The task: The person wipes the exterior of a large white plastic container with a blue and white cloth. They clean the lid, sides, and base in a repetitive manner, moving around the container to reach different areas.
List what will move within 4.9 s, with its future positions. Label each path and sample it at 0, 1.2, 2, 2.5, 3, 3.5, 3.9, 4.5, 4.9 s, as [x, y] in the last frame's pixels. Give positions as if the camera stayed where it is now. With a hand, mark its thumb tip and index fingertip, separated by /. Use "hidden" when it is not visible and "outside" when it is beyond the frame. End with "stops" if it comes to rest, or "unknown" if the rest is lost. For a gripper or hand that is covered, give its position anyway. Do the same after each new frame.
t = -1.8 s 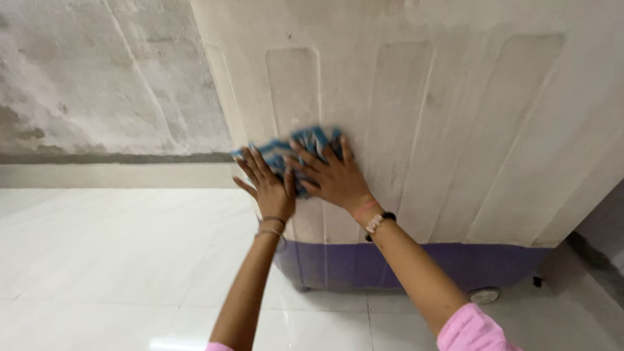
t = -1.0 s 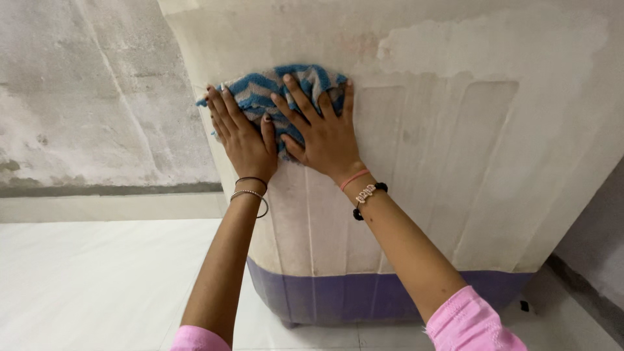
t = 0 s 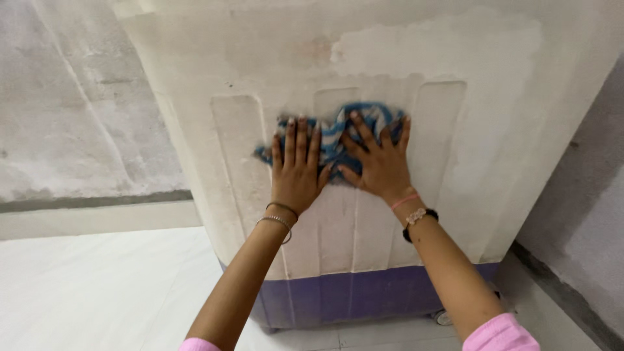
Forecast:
blue and white striped cloth: [333, 140] [506, 140] [508, 137] [427, 154] [457, 125] [492, 153] [454, 209] [378, 206] [356, 97]
left hand: [333, 162]/[315, 124] [495, 165]/[502, 120] [487, 168]/[506, 122] [425, 180]/[428, 132] [450, 153]/[448, 109] [474, 182]/[489, 140] [442, 235]/[455, 197] [366, 233]/[376, 196] [348, 130]/[336, 84]
right hand: [337, 165]/[341, 132] [502, 156]/[519, 131] [501, 151]/[525, 123] [425, 174]/[440, 147] [458, 141]/[474, 115] [493, 164]/[513, 142] [450, 220]/[467, 201] [380, 218]/[399, 196] [365, 117]/[386, 82]

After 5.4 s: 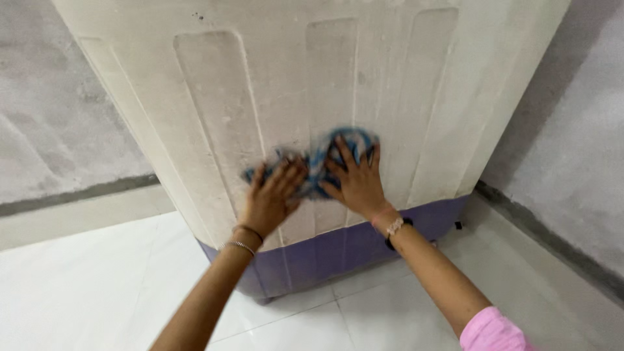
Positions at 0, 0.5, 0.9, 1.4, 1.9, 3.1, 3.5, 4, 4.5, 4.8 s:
blue and white striped cloth: [314, 166] [287, 151] [269, 99] [261, 139] [275, 192] [208, 80] [224, 167] [233, 186] [213, 76] [220, 154]
left hand: [307, 198]/[308, 165] [281, 182]/[278, 144] [254, 138]/[241, 88] [248, 172]/[245, 125] [261, 220]/[268, 186] [203, 115]/[191, 64] [223, 196]/[218, 158] [228, 206]/[227, 169] [208, 106]/[192, 43] [213, 172]/[201, 122]
right hand: [320, 183]/[327, 160] [300, 167]/[298, 141] [281, 120]/[291, 79] [271, 158]/[286, 120] [278, 213]/[287, 189] [227, 94]/[240, 52] [222, 181]/[229, 145] [236, 204]/[244, 168] [232, 99]/[234, 47] [229, 177]/[228, 137]

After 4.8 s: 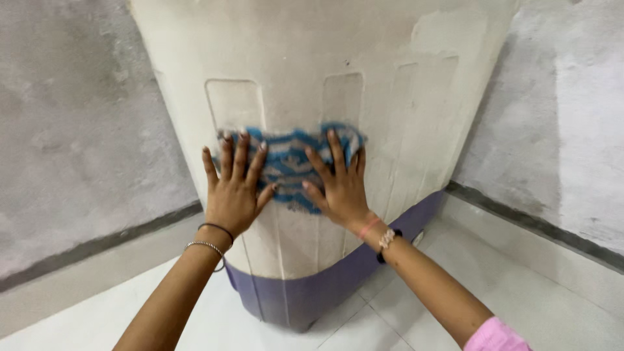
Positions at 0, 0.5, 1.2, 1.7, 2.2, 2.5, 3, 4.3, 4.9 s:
blue and white striped cloth: [291, 166] [308, 111] [336, 216] [348, 196] [332, 274] [322, 258] [304, 336] [321, 256] [318, 212]
left hand: [279, 185]/[264, 141] [297, 135]/[279, 85] [324, 238]/[330, 204] [330, 216]/[334, 182] [317, 291]/[331, 272] [308, 275]/[316, 253] [281, 338]/[297, 325] [308, 283]/[309, 260] [299, 237]/[297, 210]
right hand: [302, 185]/[307, 147] [308, 138]/[331, 98] [337, 222]/[373, 195] [342, 207]/[384, 175] [332, 281]/[362, 266] [318, 266]/[346, 239] [298, 341]/[327, 320] [317, 267]/[350, 247] [326, 222]/[343, 197]

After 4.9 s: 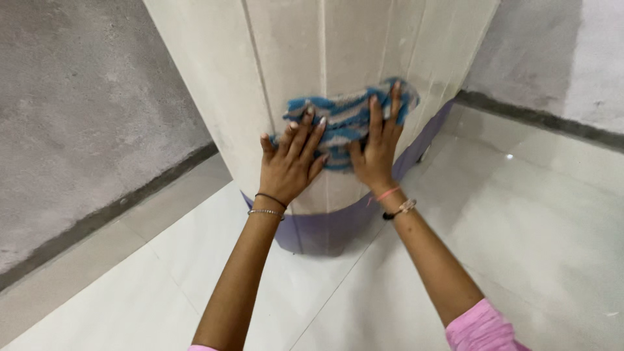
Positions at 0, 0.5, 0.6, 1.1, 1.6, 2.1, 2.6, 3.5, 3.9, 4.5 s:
blue and white striped cloth: [345, 125] [360, 71] [366, 44] [333, 4] [322, 0] [328, 55] [340, 119] [354, 54] [350, 108] [360, 87]
left hand: [325, 157]/[321, 127] [334, 119]/[335, 74] [344, 97]/[344, 46] [300, 48]/outside [288, 40]/outside [315, 100]/[295, 34] [316, 143]/[328, 111] [332, 90]/[340, 35] [329, 137]/[337, 94] [341, 121]/[349, 71]
right hand: [355, 134]/[377, 100] [366, 81]/[400, 22] [378, 62]/outside [338, 30]/outside [330, 35]/outside [340, 85]/[342, 24] [340, 139]/[354, 98] [359, 76]/[389, 20] [366, 125]/[375, 77] [372, 111]/[386, 57]

